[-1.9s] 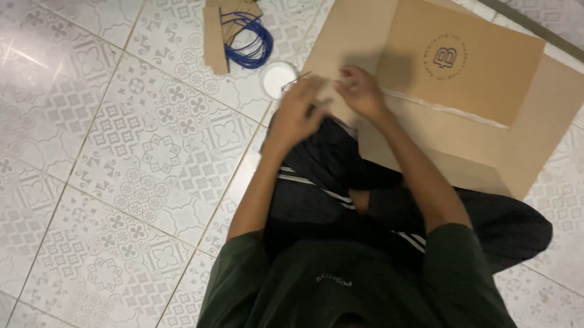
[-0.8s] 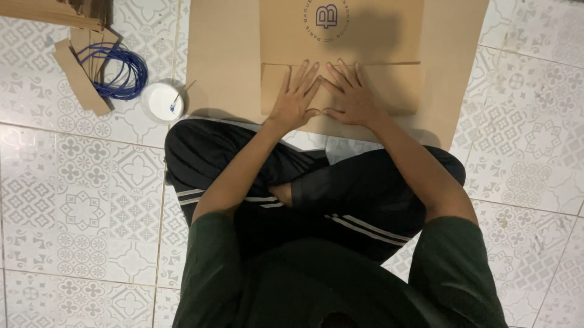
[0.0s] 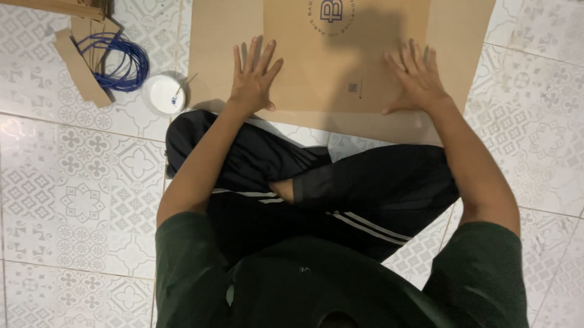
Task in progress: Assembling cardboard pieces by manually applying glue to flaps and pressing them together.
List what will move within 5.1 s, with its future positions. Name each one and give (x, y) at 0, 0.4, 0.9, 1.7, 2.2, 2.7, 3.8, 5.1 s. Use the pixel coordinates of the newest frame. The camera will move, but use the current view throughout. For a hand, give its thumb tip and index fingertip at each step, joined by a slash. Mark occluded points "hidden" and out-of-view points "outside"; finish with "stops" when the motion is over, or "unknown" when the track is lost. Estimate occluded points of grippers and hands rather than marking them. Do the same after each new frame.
brown paper bag with blue logo: (345, 44) (349, 43) (337, 44) (343, 49) (337, 39) (331, 27) (330, 32) (332, 43)
left hand: (271, 108)/(280, 58) (264, 107)/(274, 57) (268, 99)/(260, 66) (321, 99)/(324, 71) (312, 94)/(310, 63) (310, 94)/(311, 63) (309, 95)/(307, 62) (292, 72)/(276, 45)
right hand: (386, 115)/(387, 52) (416, 123)/(426, 57) (411, 53)/(427, 52) (332, 106)/(334, 76) (341, 2)/outside outside outside (310, 69)/(303, 47)

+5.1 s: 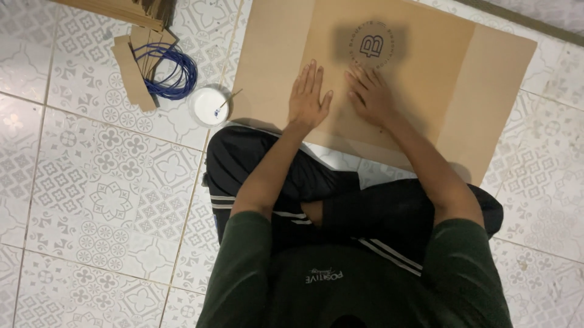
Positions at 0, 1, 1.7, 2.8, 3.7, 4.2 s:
brown paper bag with blue logo: (383, 73) (369, 84) (365, 74) stops
left hand: (330, 92)/(318, 66) (295, 85)/(302, 69) (292, 97)/(298, 84) (315, 122)/(324, 102) (315, 144)/(326, 110) (303, 127)/(311, 105)
right hand: (351, 93)/(347, 71) (315, 109)/(316, 89) (292, 122)/(290, 104) (399, 114)/(423, 97) (382, 104)/(391, 82) (395, 118)/(417, 109)

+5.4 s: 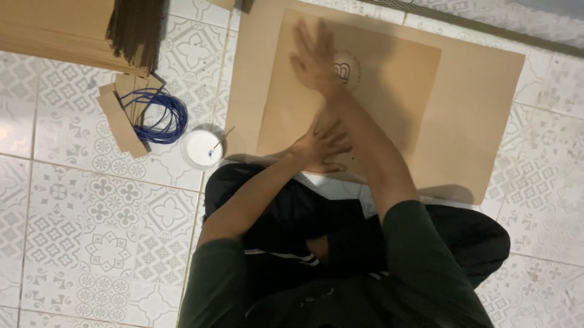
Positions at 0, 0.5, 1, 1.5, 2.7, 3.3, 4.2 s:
left hand: (342, 170)/(350, 145) (340, 170)/(352, 146) (341, 172)/(352, 145) (340, 171)/(353, 143) (303, 126)/(298, 105) (299, 122)/(302, 100) (298, 122)/(303, 100)
right hand: (291, 55)/(295, 28) (308, 51)/(311, 24) (368, 58)/(370, 37) (401, 107)/(429, 78) (380, 137)/(394, 109) (303, 128)/(304, 105) (432, 135)/(436, 113)

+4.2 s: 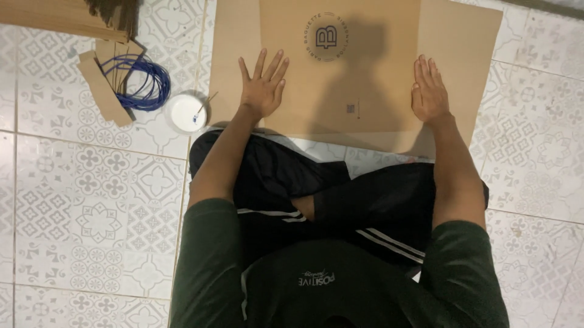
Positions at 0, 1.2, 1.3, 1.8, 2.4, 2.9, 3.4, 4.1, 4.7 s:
brown paper bag with blue logo: (339, 60) (345, 57) (345, 57) (341, 51) (337, 56) (336, 56) (329, 58) (424, 89) (535, 140)
left hand: (282, 82)/(285, 58) (269, 82)/(282, 69) (269, 82)/(281, 70) (263, 94)/(275, 59) (266, 79)/(271, 63) (261, 85)/(270, 66) (259, 74)/(261, 55) (349, 77)/(340, 56) (437, 158)/(452, 143)
right hand: (416, 86)/(418, 62) (372, 87)/(375, 61) (364, 89)/(361, 59) (270, 79)/(275, 54) (362, 86)/(360, 60) (413, 79)/(420, 59) (394, 71)/(406, 72) (496, 123)/(505, 116) (521, 180)/(525, 184)

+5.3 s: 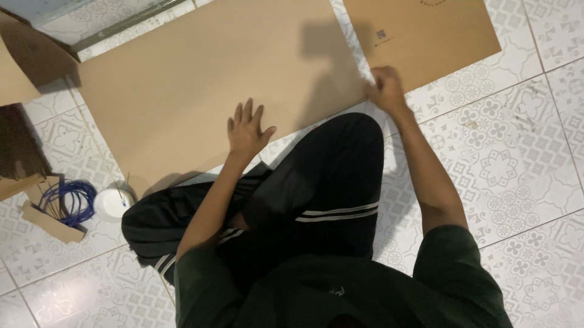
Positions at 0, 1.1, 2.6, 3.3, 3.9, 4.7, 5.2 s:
large kraft paper sheet with logo: (224, 84) (202, 93) (144, 120) (154, 119) (155, 114) (158, 106) (163, 101)
left hand: (275, 131)/(262, 107) (248, 144)/(242, 129) (178, 123)/(148, 112) (237, 127)/(226, 104) (240, 124)/(230, 102) (258, 133)/(243, 107) (260, 131)/(248, 107)
right hand: (363, 84)/(368, 80) (352, 83)/(365, 78) (216, 112)/(210, 86) (216, 108)/(217, 84) (228, 100)/(229, 73) (233, 77)/(233, 51) (221, 24)/outside

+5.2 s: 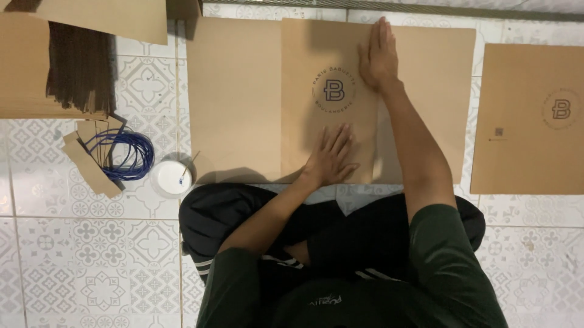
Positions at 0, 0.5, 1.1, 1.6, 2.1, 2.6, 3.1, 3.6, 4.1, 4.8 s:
large kraft paper sheet with logo: (285, 101) (284, 100) (285, 105) (285, 104) (284, 101) (284, 106) (282, 108) (280, 108) (282, 113) (306, 114)
left hand: (356, 165)/(350, 135) (357, 165)/(350, 133) (356, 165)/(357, 140) (356, 181)/(369, 171) (368, 189)/(372, 173) (358, 188)/(355, 181) (235, 135)/(223, 125) (220, 137)/(205, 128) (196, 132)/(195, 127) (272, 147)/(261, 131)
right hand: (362, 43)/(378, 21) (371, 104)/(390, 53) (373, 173)/(379, 121) (379, 141)/(384, 122) (374, 144)/(383, 107) (373, 172)/(371, 124) (368, 165)/(369, 114) (352, 144)/(346, 112) (318, 160)/(310, 128) (334, 149)/(341, 134)

